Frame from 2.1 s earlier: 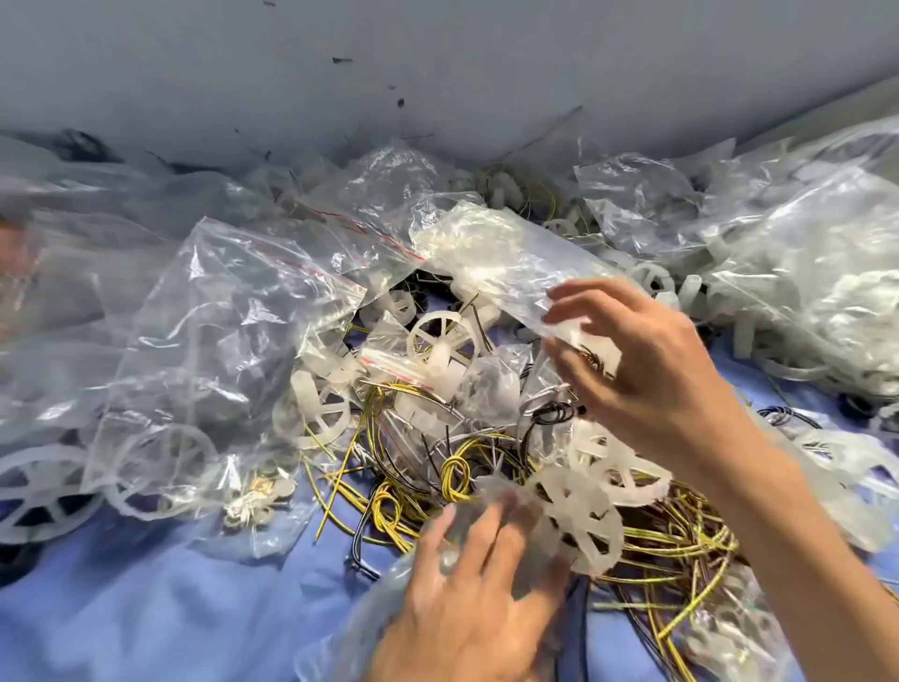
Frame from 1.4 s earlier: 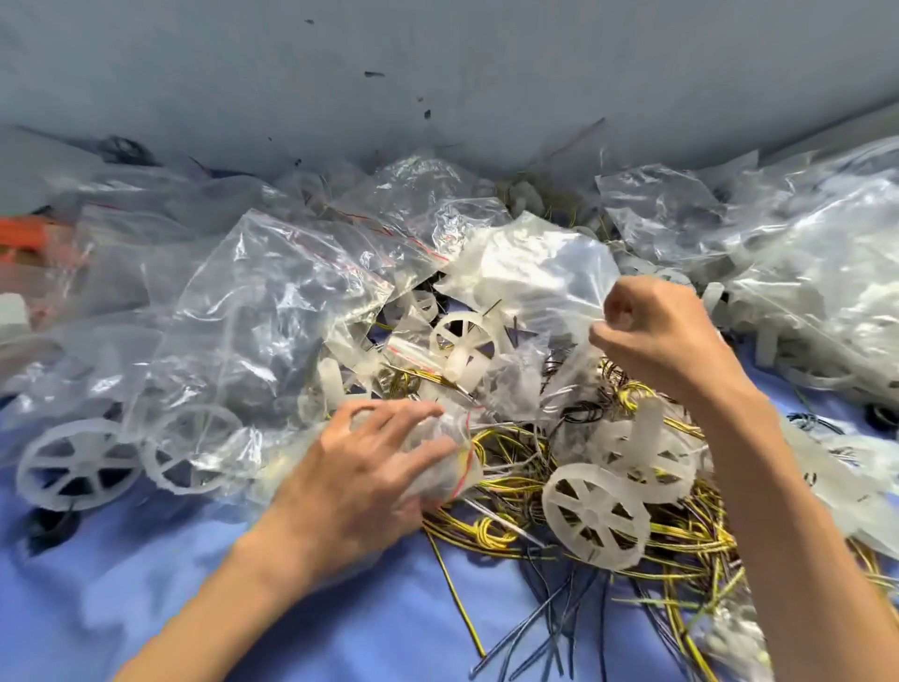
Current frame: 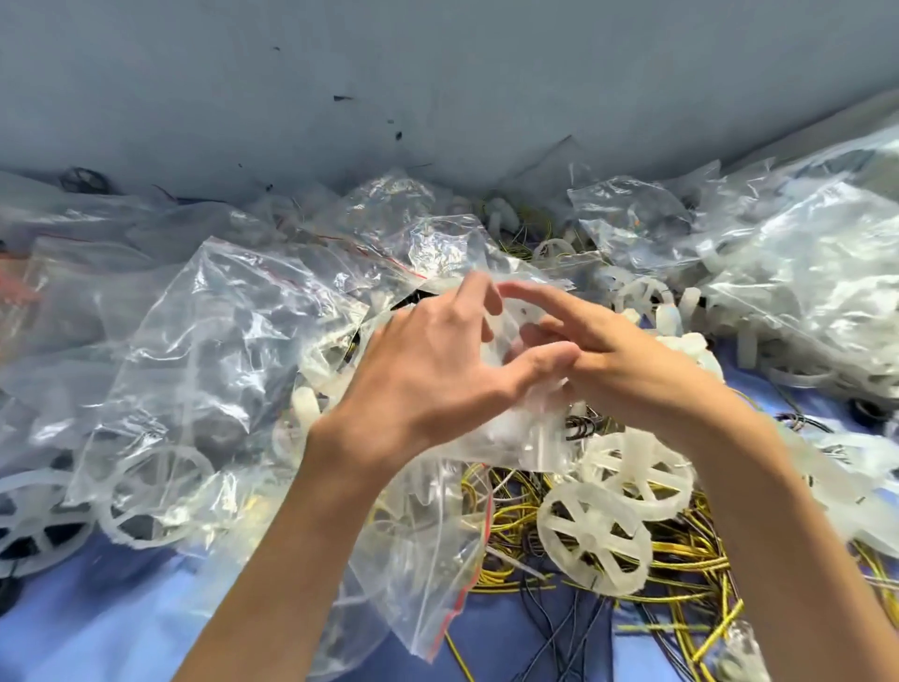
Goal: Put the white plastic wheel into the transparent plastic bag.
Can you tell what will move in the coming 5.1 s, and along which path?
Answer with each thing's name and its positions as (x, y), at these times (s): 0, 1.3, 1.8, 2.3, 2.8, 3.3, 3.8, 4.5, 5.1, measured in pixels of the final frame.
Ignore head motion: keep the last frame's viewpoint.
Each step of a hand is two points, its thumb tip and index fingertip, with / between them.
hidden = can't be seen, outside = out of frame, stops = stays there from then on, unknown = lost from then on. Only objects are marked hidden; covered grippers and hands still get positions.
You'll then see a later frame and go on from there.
transparent plastic bag of white parts: (499, 394) (474, 349) (471, 337) (455, 325) (477, 348) (487, 358) (510, 397) (490, 373) (476, 402)
white plastic wheel: (635, 475) (635, 475) (641, 468) (626, 312) (570, 328) (540, 357) (502, 397) (465, 381) hidden
left hand: (583, 348)/(518, 308) (545, 375)/(559, 353) (438, 307)/(475, 300) (467, 345)/(498, 292) (523, 372)/(561, 325) (562, 354)/(589, 277) (590, 396)/(616, 255) (417, 384)/(428, 354) (596, 339)/(528, 239)
right hand: (528, 345)/(487, 284) (526, 363)/(585, 381) (601, 494)/(582, 418) (629, 256)/(642, 271) (582, 286)/(584, 279) (528, 398)/(492, 360) (519, 456)/(485, 298) (522, 440)/(523, 263) (489, 422)/(494, 259)

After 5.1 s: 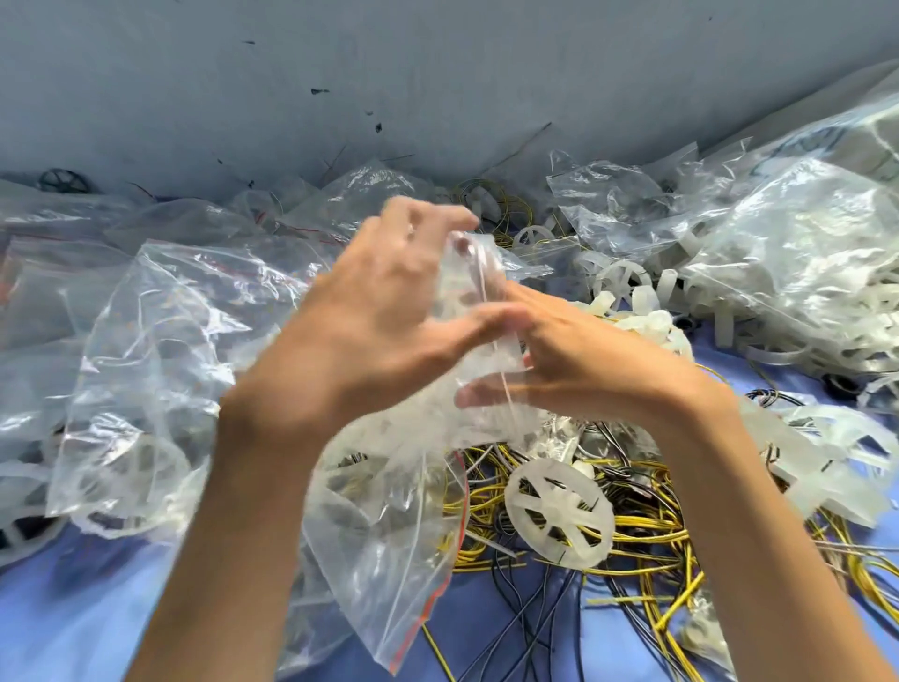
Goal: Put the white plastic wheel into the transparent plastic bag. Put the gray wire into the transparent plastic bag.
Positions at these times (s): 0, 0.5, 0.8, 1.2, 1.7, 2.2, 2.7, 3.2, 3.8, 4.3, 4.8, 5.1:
transparent plastic bag of white parts: (435, 380) (401, 375) (380, 383) (399, 389) (418, 397) (409, 385) (412, 380) (430, 391) (314, 402) (350, 415) (361, 398) (365, 398)
white plastic wheel: (559, 513) (559, 513) (529, 402) (502, 276) (486, 373) (465, 385) (468, 393) (452, 390) hidden hidden hidden hidden
gray wire: hidden hidden hidden hidden hidden hidden hidden hidden (497, 396) (497, 396) (507, 413) (499, 384)
left hand: (541, 307)/(483, 215) (388, 317)/(441, 297) (392, 375)/(435, 310) (456, 354)/(472, 309) (480, 317)/(516, 287) (447, 289)/(491, 249) (412, 337)/(440, 249) (421, 426)/(430, 375) (317, 351)/(337, 266) (412, 352)/(383, 316) (341, 334)/(399, 296) (342, 340)/(413, 295)
right hand: (449, 399)/(452, 237) (525, 529)/(538, 467) (519, 356)/(547, 376) (514, 233)/(544, 264) (481, 385)/(461, 364) (465, 347)/(430, 339) (479, 365)/(459, 372) (485, 329)/(490, 353) (454, 346)/(439, 239) (490, 373)/(474, 324) (508, 423)/(529, 409) (510, 342)/(531, 350)

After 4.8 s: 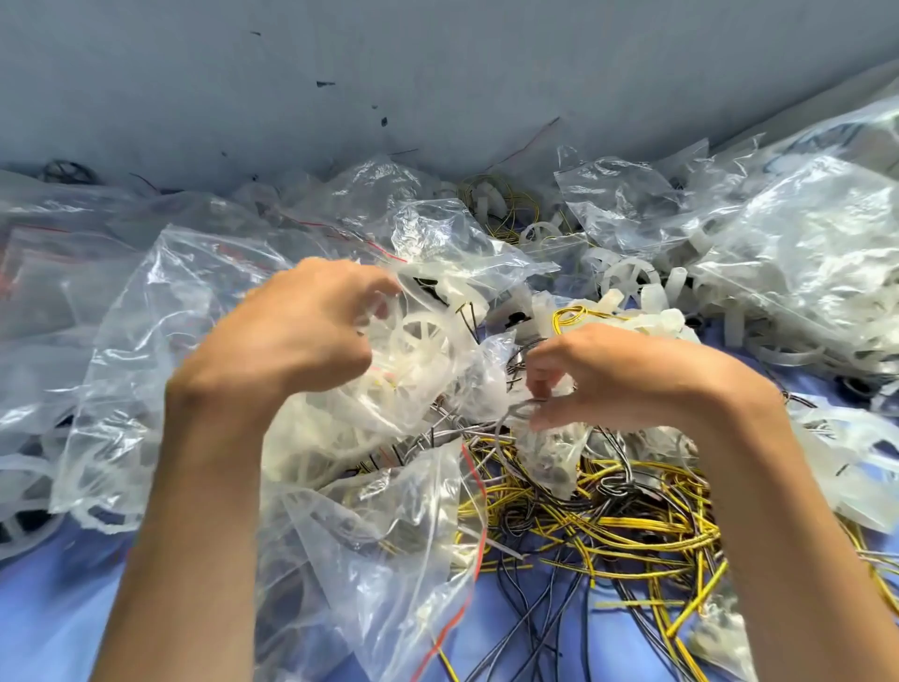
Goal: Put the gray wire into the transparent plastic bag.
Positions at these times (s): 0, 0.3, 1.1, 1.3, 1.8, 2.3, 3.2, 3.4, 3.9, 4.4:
transparent plastic bag of white parts: (365, 394) (369, 393) (379, 408) (379, 408) (379, 408) (379, 408) (368, 412) (361, 407) (347, 397) (359, 403)
gray wire: (517, 411) (511, 380) (478, 306) (486, 283) (477, 270) (488, 278) (438, 359) (431, 371) (370, 386) (388, 395)
left hand: (346, 328)/(405, 290) (347, 334)/(419, 290) (488, 312)/(480, 327) (496, 275)/(487, 314) (471, 286)/(477, 302) (485, 294)/(479, 290) (405, 352)/(454, 313) (394, 336)/(440, 302) (374, 300)/(430, 279) (412, 321)/(450, 299)
right hand: (516, 422)/(537, 407) (519, 338)/(540, 346) (509, 291)/(523, 291) (502, 288)/(499, 295) (496, 286)/(451, 269) (501, 282)/(455, 268) (470, 350)/(464, 359) (461, 366)/(449, 369) (400, 356)/(412, 378) (400, 419)/(413, 396)

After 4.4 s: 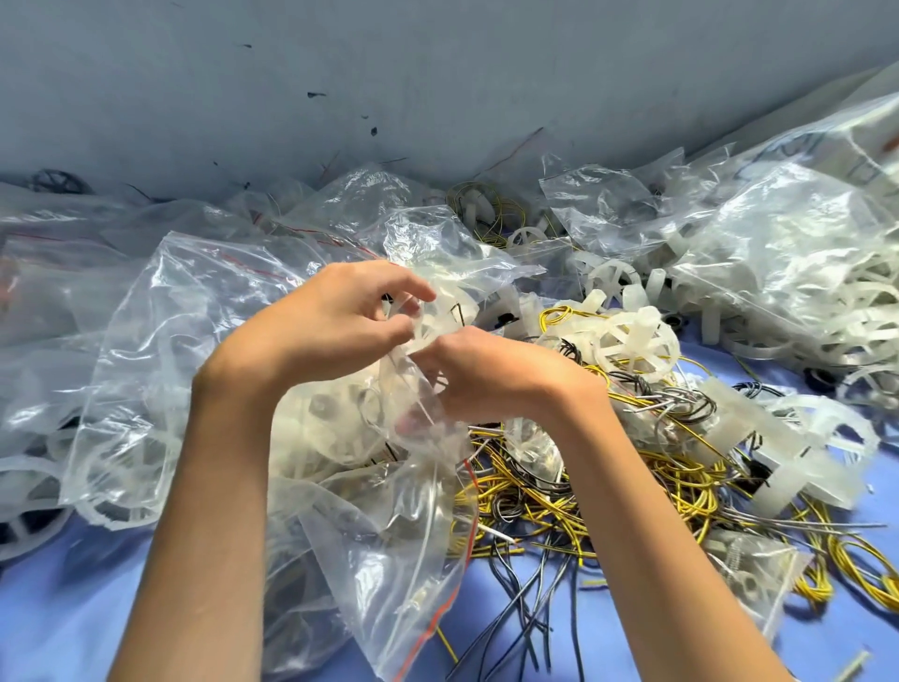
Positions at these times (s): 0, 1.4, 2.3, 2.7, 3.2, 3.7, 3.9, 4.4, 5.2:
transparent plastic bag of white parts: (358, 397) (382, 385) (391, 385) (390, 383) (332, 419) (350, 405) (338, 398) stops
gray wire: (386, 387) (386, 368) (414, 376) (399, 373) (358, 397) (351, 383) (343, 374) stops
small clear plastic pouch: (475, 375) (475, 375) (475, 375) (475, 375) (475, 375) (475, 375) (471, 371) (515, 294) (515, 294)
left hand: (407, 320)/(441, 299) (426, 277)/(469, 257) (404, 401)/(388, 366) (363, 367)/(379, 374) (398, 333)/(382, 255) (319, 346)/(367, 313) (299, 343)/(345, 306) (313, 341)/(353, 306) (321, 336)/(343, 308)
right hand: (397, 413)/(408, 392) (397, 319)/(411, 354) (447, 327)/(441, 325) (409, 359)/(412, 313) (402, 347)/(380, 302) (460, 411)/(434, 338) (507, 356)/(484, 348) (439, 402)/(420, 366) (449, 380)/(441, 374)

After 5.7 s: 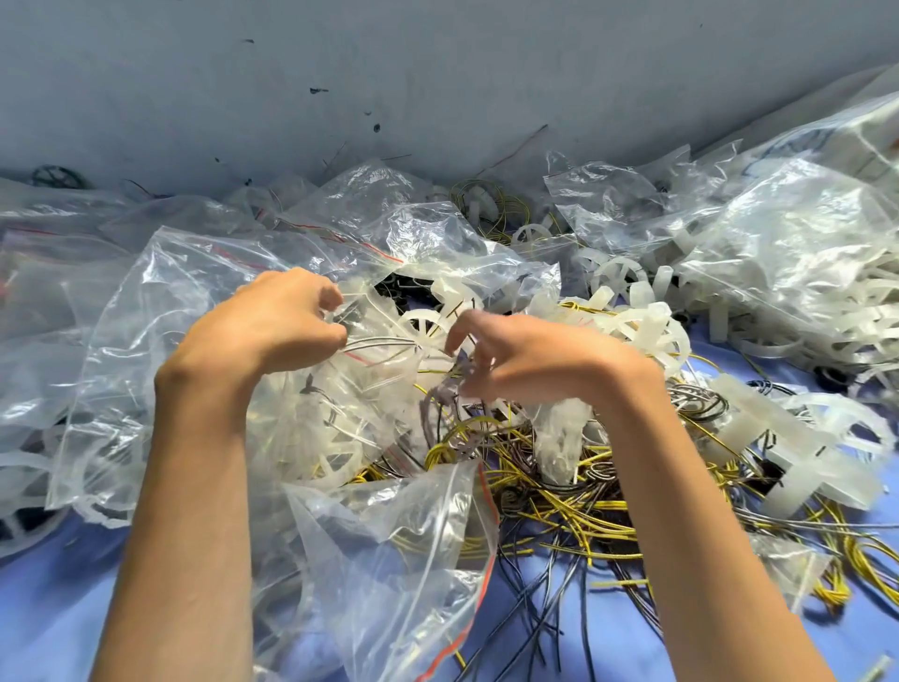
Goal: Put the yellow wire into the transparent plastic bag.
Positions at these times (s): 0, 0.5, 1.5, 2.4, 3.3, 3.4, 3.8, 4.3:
transparent plastic bag of white parts: (344, 397) (360, 400) (360, 400) (360, 400) (367, 392) (374, 391) (368, 391) (368, 387)
gray wire: (348, 373) hidden hidden hidden (368, 405) (371, 404) (373, 405) hidden
gray wire: (444, 394) (456, 294) (445, 254) (438, 237) (420, 346) (398, 348) (417, 361) (536, 264)
left hand: (331, 323)/(347, 294) (420, 289)/(437, 260) (425, 266)/(431, 266) (448, 237)/(427, 239) (398, 275)/(441, 251) (400, 283)/(452, 253) (394, 271)/(443, 241) (357, 324)/(373, 307)
right hand: (456, 386)/(442, 346) (471, 308)/(462, 278) (468, 234)/(479, 266) (445, 286)/(432, 196) (445, 331)/(429, 323) (425, 337)/(403, 328) (449, 333)/(441, 350) (570, 240)/(543, 218)

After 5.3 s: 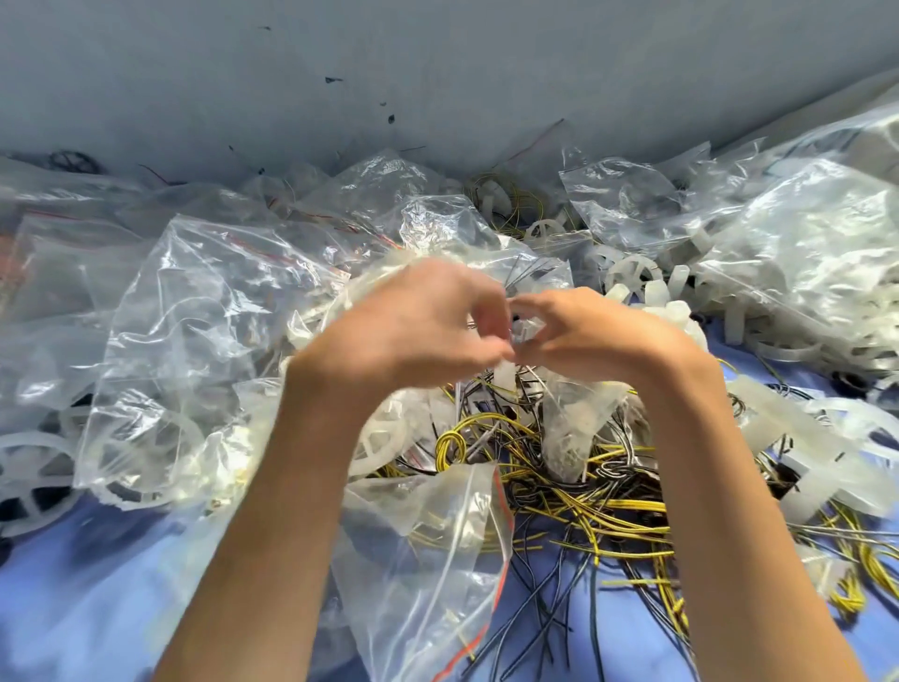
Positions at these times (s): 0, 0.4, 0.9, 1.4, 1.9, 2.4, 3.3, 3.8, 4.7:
transparent plastic bag of white parts: (365, 387) (365, 387) (365, 387) (365, 387) (365, 387) (365, 387) (403, 385) stops
gray wire: (517, 330) (482, 345) (482, 345) (482, 345) (482, 345) (482, 345) hidden hidden hidden
black wire: hidden hidden hidden hidden (500, 266) (481, 243) (453, 330) (411, 355) (397, 374)
left hand: (510, 351)/(510, 347) (528, 487)/(526, 449) (514, 436)/(508, 441) (534, 451)/(504, 438) (476, 228)/(489, 238) (457, 240)/(460, 249) (408, 286)/(462, 262) (429, 281)/(492, 267) (457, 299)/(490, 284)
right hand: (498, 349)/(487, 298) (496, 360)/(493, 319) (479, 331)/(469, 306) (486, 346)/(476, 337) (483, 287)/(487, 311) (519, 233)/(504, 254) (500, 314)/(478, 314) (464, 331)/(439, 331) (444, 312)/(454, 344)

